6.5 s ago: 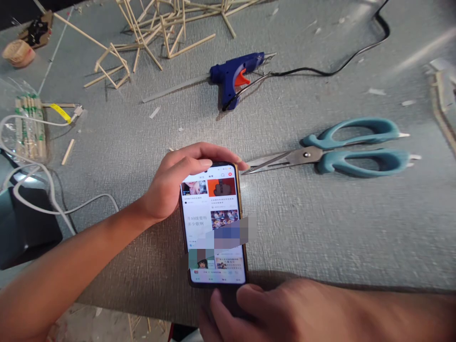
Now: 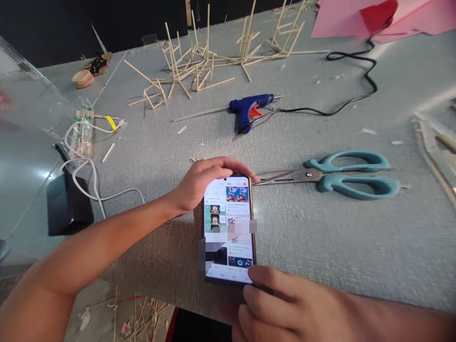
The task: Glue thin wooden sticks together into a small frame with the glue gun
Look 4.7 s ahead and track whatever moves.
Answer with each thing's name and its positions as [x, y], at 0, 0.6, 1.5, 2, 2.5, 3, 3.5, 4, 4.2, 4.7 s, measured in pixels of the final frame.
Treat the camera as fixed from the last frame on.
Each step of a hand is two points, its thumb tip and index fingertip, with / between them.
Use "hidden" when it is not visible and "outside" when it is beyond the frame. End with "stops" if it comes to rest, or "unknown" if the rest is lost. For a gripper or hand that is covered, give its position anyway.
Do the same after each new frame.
right hand: [246, 332]/[229, 330] [232, 301]/[230, 311] [230, 303]/[227, 303] [229, 299]/[227, 302] [230, 298]/[212, 281] [242, 321]/[214, 309] [256, 278]/[241, 281] [243, 235]/[243, 203] [245, 233]/[248, 197] [255, 222]/[248, 198]

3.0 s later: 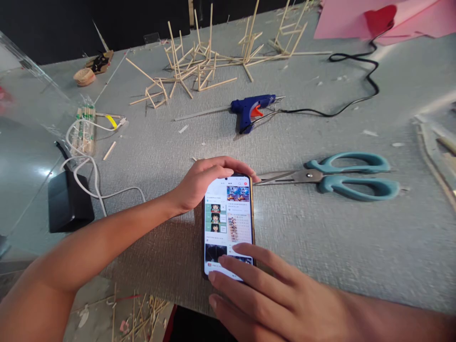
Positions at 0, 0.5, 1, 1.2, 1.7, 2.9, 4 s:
right hand: [241, 319]/[213, 306] [256, 277]/[241, 279] [243, 234]/[244, 202] [246, 232]/[249, 196] [256, 221]/[249, 197] [255, 224]/[241, 200] [256, 224]/[241, 201]

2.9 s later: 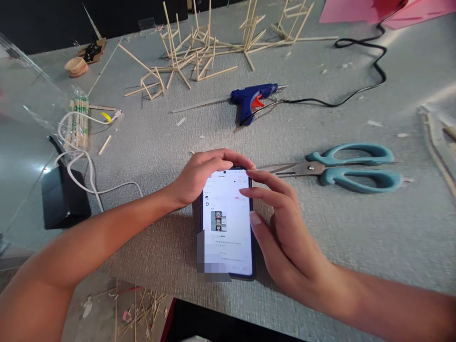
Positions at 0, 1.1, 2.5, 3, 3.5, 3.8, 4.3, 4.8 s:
right hand: [254, 218]/[240, 194] [255, 218]/[240, 195] [255, 228]/[239, 206] [255, 231]/[243, 209] [256, 229]/[242, 208] [258, 229]/[242, 211] [256, 227]/[240, 212] [255, 228]/[237, 212]

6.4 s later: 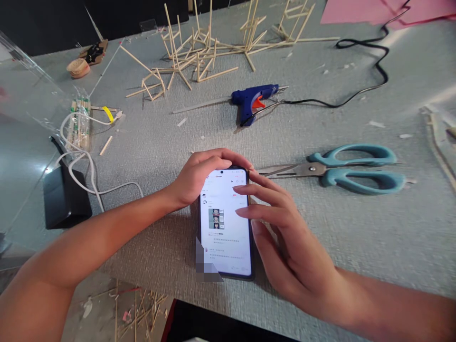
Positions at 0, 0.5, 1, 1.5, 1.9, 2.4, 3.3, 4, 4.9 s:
right hand: [257, 231]/[238, 216] [255, 229]/[236, 217] [256, 230]/[235, 217] [255, 229]/[234, 217] [255, 230]/[234, 218] [254, 225]/[236, 213] [255, 224]/[235, 210] [227, 239]/[233, 212] [255, 226]/[233, 210]

